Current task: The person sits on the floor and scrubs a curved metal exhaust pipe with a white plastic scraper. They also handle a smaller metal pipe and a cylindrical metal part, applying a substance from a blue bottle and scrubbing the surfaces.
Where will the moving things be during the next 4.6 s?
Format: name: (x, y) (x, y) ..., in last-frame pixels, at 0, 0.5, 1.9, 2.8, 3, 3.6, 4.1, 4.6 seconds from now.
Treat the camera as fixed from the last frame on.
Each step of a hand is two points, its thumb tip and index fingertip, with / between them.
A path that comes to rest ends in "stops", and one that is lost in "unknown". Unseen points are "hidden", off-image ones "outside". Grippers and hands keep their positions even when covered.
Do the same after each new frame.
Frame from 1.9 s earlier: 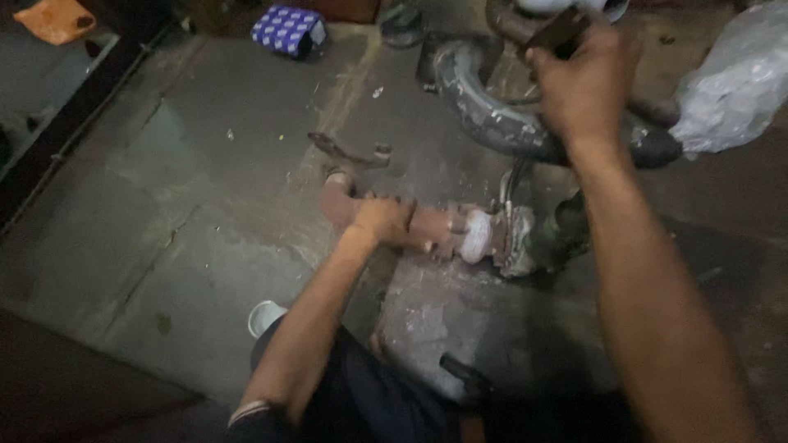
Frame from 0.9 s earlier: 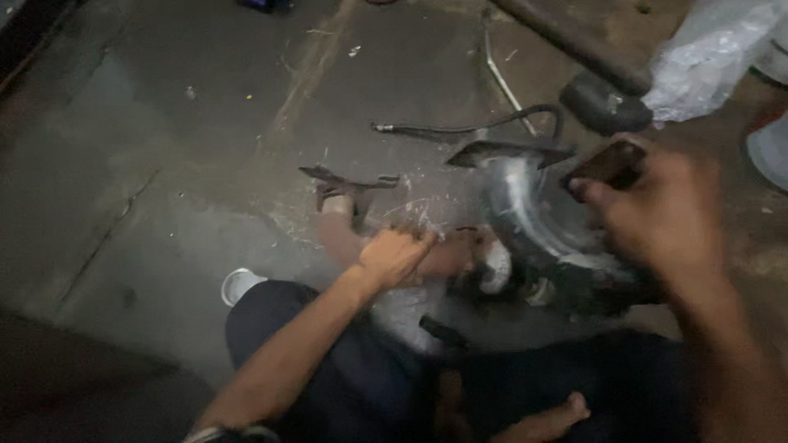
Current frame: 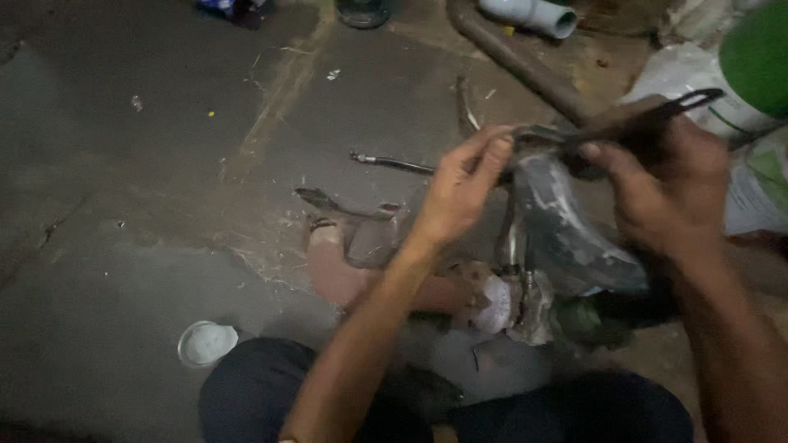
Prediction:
curved metal exhaust pipe assembly: (579, 246) (571, 235) (573, 235) (568, 245) (567, 247) (559, 247) (555, 241) (569, 260)
flat serrated scraper blade: (640, 117) (626, 135) (645, 244) (682, 252) (653, 225) (699, 284) (692, 282) (735, 318)
left hand: (506, 146)/(523, 135) (514, 144)/(525, 131) (520, 143)/(529, 128) (503, 153)/(520, 141) (503, 156)/(515, 143) (493, 154)/(507, 145) (491, 152)/(501, 138) (500, 140)/(546, 137)
right hand: (591, 144)/(601, 131) (590, 178)/(601, 162) (618, 241)/(599, 227) (656, 244)/(638, 258) (634, 227)/(596, 217) (650, 276)/(625, 270) (652, 276)/(635, 273) (686, 308)/(693, 299)

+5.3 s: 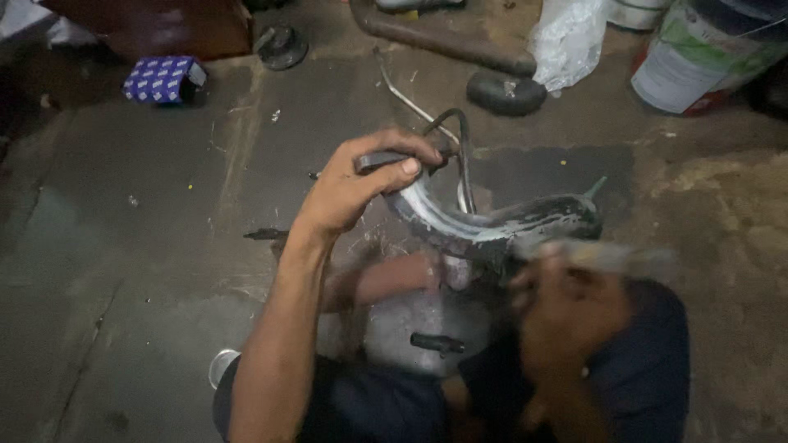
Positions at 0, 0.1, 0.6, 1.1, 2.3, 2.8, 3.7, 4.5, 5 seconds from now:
curved metal exhaust pipe assembly: (474, 231) (472, 238) (469, 243) (465, 249) (473, 265) (469, 269) (486, 277) (476, 279) (467, 277)
flat serrated scraper blade: (597, 257) (583, 253) (594, 253) (582, 248) (631, 244) (628, 249) (650, 220) (620, 248) (580, 205)
left hand: (414, 172)/(428, 160) (413, 175)/(426, 159) (414, 185)/(429, 171) (413, 196)/(427, 180) (422, 211)/(439, 190) (422, 213)/(438, 191) (435, 224)/(451, 205) (435, 233)/(453, 209) (441, 237)/(462, 213)
right hand: (557, 246)/(555, 247) (542, 244)/(545, 247) (553, 241)/(552, 245) (548, 240)/(549, 245) (586, 241)/(587, 249) (570, 259)/(589, 259) (607, 239)/(611, 244) (586, 245)/(600, 251) (564, 249)/(581, 241)

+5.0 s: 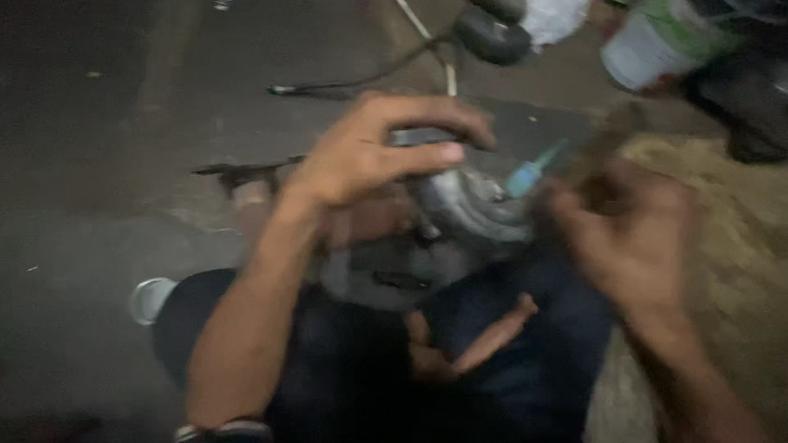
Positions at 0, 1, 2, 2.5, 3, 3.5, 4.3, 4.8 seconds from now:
curved metal exhaust pipe assembly: (478, 217) (458, 217) (494, 214) (492, 215) (488, 212) (494, 216) (487, 204) (443, 206)
flat serrated scraper blade: (597, 150) (582, 122) (667, 174) (663, 203) (660, 215) (680, 227) (677, 227) (581, 225)
left hand: (459, 165)/(480, 139) (443, 155)/(461, 136) (447, 148)/(468, 126) (435, 151)/(459, 137) (435, 146)/(455, 132) (444, 149)/(464, 130) (431, 136)/(449, 118) (441, 146)/(464, 108)
right hand: (568, 197)/(586, 191) (570, 192)/(594, 181) (628, 188)/(624, 210) (621, 208)/(623, 233) (616, 217)/(620, 252) (634, 213)/(619, 244) (638, 199)/(620, 223) (517, 209)/(501, 200)

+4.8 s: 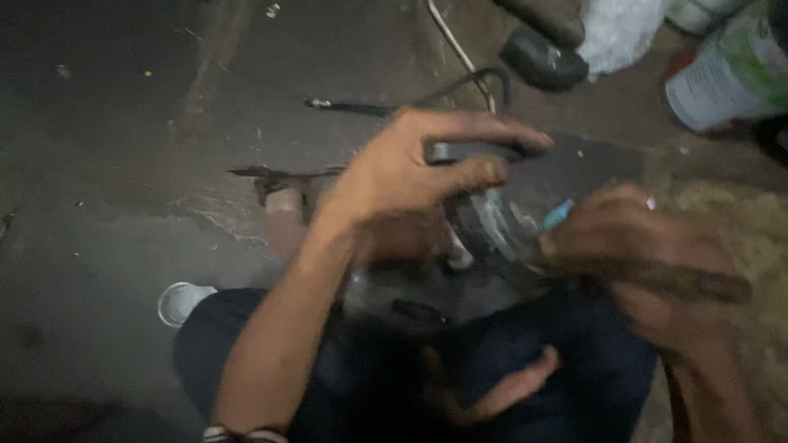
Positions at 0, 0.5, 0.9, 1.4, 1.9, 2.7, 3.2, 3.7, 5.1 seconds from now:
curved metal exhaust pipe assembly: (505, 240) (520, 248) (518, 252) (508, 245) (513, 190) (526, 171) (498, 169) (542, 165) (524, 134)
flat serrated scraper blade: (646, 274) (623, 207) (586, 207) (573, 198) (579, 112) (556, 84) (547, 80) (661, 142) hidden
left hand: (512, 181)/(538, 143) (508, 180)/(532, 147) (493, 195)/(520, 157) (491, 176)/(518, 137) (503, 62)/(509, 52) (501, 34)/(522, 54) (444, 52)/(495, 15) (524, 30)/(548, 18) (452, 4)/outside
right hand: (575, 248)/(559, 237) (580, 220)/(550, 199) (570, 209)/(557, 198) (548, 205)/(520, 196) (564, 179)/(590, 166) (579, 136)/(552, 110) (578, 144)/(547, 117) (604, 166)/(553, 123) (682, 172)/(671, 165)

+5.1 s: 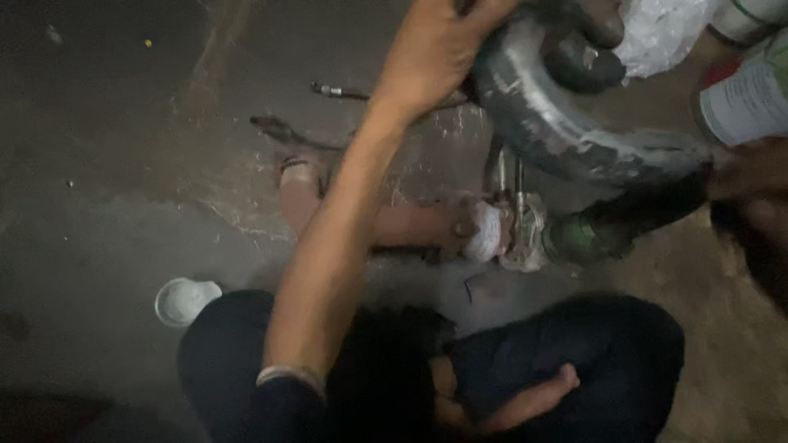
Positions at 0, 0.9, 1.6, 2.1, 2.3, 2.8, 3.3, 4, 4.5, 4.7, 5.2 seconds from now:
curved metal exhaust pipe assembly: (566, 138) (579, 204) (624, 182) (594, 182) (591, 183) (585, 190) (595, 229) (607, 253) (613, 258) (607, 258) (611, 275)
flat serrated scraper blade: hidden hidden (719, 255) (779, 253) (761, 235) (779, 241) (766, 278) outside (786, 288) (771, 292) (781, 305)
left hand: (508, 0)/outside (533, 58)/(528, 48) (593, 44)/(559, 47) (570, 45)/(536, 54) (566, 63)/(542, 63) (559, 72)/(531, 78) (591, 98)/(536, 88) (599, 130)/(538, 134) (602, 144)/(543, 146) (596, 149)/(539, 146) (593, 179)/(537, 176)
right hand: (706, 188)/(694, 181) (559, 359)/(556, 366) (682, 236)/(691, 228) (749, 214)/(700, 233) (735, 211)/(738, 215) (738, 220)/(730, 234) (733, 249)/(726, 257) (744, 248)/(723, 255) (738, 261)/(718, 273) (725, 261)/(700, 290) (732, 271)/(693, 292)

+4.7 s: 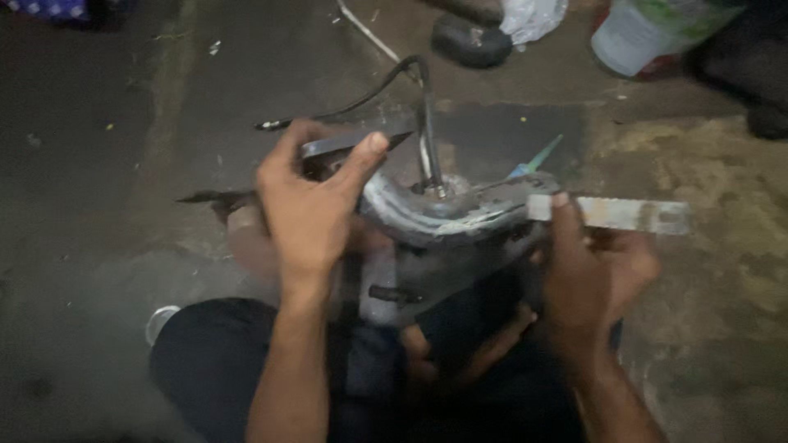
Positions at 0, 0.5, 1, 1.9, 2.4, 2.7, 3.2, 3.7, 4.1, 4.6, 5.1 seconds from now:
curved metal exhaust pipe assembly: (437, 224) (441, 238) (432, 270) (438, 288) (438, 285) (426, 280) (411, 269) (420, 258) (405, 259) (394, 243) (403, 119)
flat serrated scraper blade: (608, 213) (600, 223) (579, 226) (579, 211) (574, 190) (556, 194) (537, 181) (575, 173) (542, 179) (520, 180) (566, 200)
left hand: (386, 140)/(355, 148) (392, 164)/(360, 173) (409, 202)/(377, 199) (412, 221)/(375, 218) (413, 227)/(381, 222) (405, 225)/(373, 220) (392, 218)/(360, 212) (403, 216)/(370, 208) (388, 211)/(354, 205) (368, 176)/(341, 177) (323, 21)/(310, 13)
right hand: (564, 197)/(559, 227) (554, 206)/(539, 232) (534, 231)/(549, 271) (552, 222)/(567, 239) (556, 215)/(573, 222) (545, 228)/(572, 244) (522, 233)/(544, 227) (543, 212)/(562, 223) (523, 230)/(536, 218) (501, 211)/(532, 230) (541, 211)/(546, 189)

